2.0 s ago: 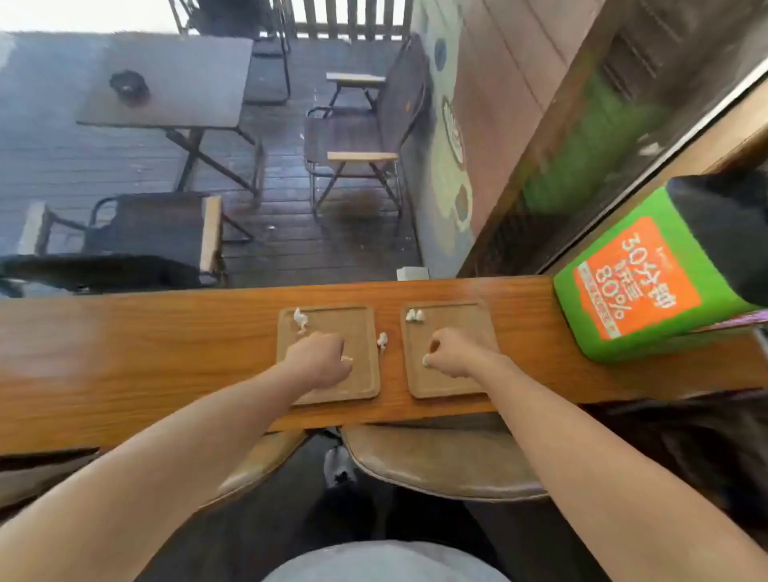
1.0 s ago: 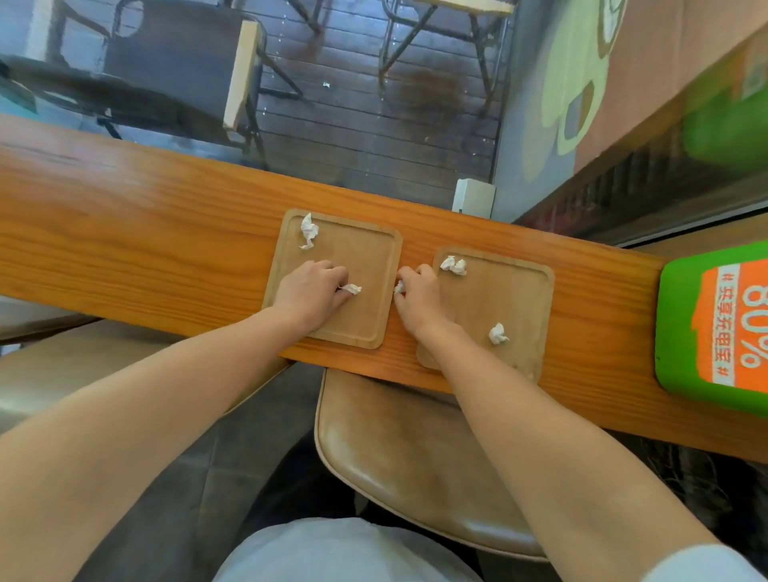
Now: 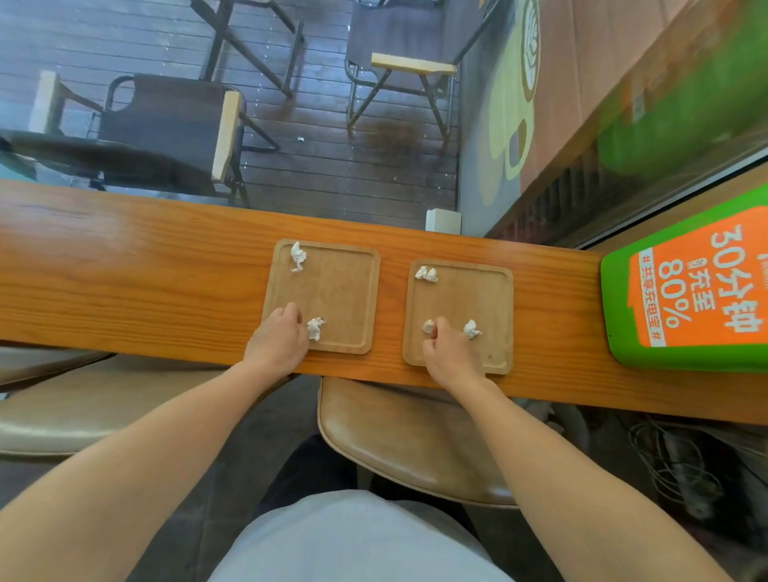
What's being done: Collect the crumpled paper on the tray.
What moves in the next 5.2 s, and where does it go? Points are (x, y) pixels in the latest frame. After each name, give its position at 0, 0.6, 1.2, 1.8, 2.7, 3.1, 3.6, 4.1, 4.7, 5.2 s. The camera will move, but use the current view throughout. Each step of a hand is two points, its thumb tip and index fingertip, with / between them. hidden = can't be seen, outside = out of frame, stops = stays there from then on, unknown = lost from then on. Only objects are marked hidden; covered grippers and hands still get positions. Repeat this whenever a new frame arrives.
crumpled white paper: (298, 256) (298, 256) (298, 256) (298, 256) (298, 256) (298, 256) (298, 256) (298, 253) (309, 285) hidden
left hand: (299, 322)/(301, 323) (329, 326)/(320, 316) (349, 320)/(335, 341) (376, 315)/(387, 311) (420, 276)/(425, 279) (432, 296)/(424, 299) (373, 305)/(371, 309) (297, 265)/(297, 268) (308, 277)/(301, 276) (488, 396)/(471, 390)
right hand: (432, 337)/(429, 340) (424, 331)/(431, 317) (429, 323)/(433, 328) (481, 346)/(466, 345) (464, 326)/(473, 314) (464, 320)/(470, 327) (438, 317)/(436, 324) (417, 308)/(411, 309) (414, 336)/(409, 337) (604, 466)/(604, 474)

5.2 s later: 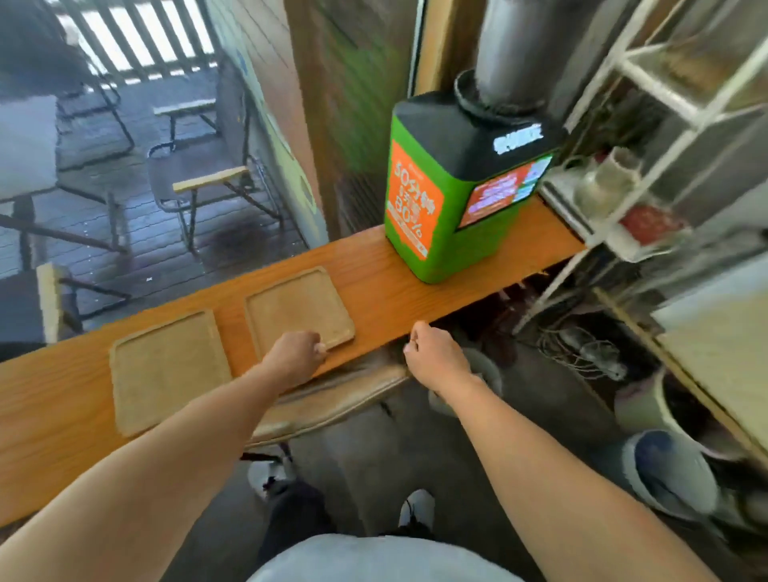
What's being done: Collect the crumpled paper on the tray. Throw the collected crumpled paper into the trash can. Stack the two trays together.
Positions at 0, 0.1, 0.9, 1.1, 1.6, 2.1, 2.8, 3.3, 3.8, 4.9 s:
square wooden tray: (170, 371) (170, 371) (170, 371) (170, 371) (170, 371) (170, 371) (170, 371) (170, 371) (170, 371) (122, 364)
square wooden tray: (299, 317) (299, 317) (299, 317) (299, 317) (299, 317) (299, 317) (299, 317) (299, 317) (299, 317) (194, 356)
left hand: (324, 350)/(314, 355) (410, 341)/(389, 354) (489, 403)/(483, 401) (485, 390)/(478, 386) (460, 384)/(461, 380) (458, 381)/(458, 371) (479, 361)/(476, 354) (245, 345)/(245, 348) (232, 343)/(226, 348) (128, 358)/(142, 378)
right hand: (410, 340)/(416, 345) (480, 350)/(484, 357) (559, 451)/(555, 452) (528, 412)/(521, 411) (478, 392)/(478, 385) (489, 387)/(487, 379) (530, 365)/(532, 370) (315, 330)/(319, 332) (305, 307)/(313, 300) (233, 319)/(241, 340)

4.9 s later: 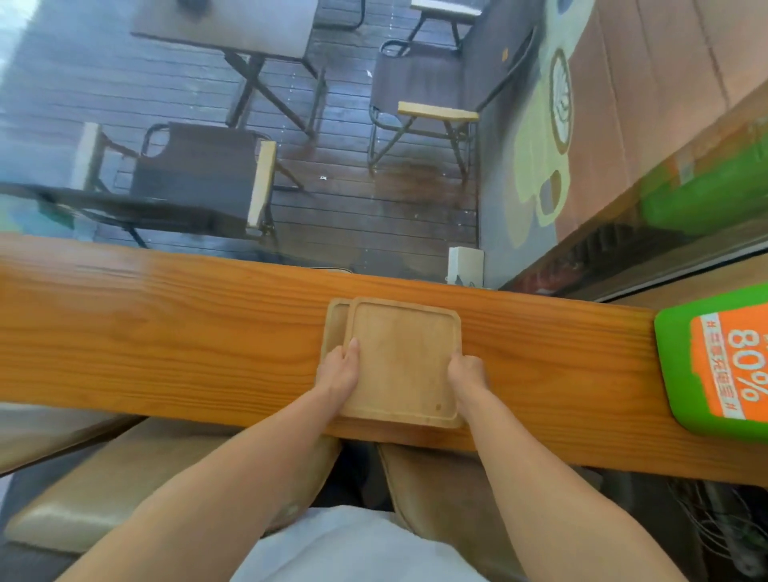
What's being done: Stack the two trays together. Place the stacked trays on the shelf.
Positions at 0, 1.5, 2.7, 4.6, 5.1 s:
square wooden tray: (335, 326) (388, 416) (672, 579) outside outside
square wooden tray: (402, 361) (382, 367) outside outside outside
left hand: (353, 337)/(345, 350) (339, 349)/(317, 370) outside outside outside
right hand: (458, 348)/(448, 367) (427, 363)/(450, 379) outside outside outside

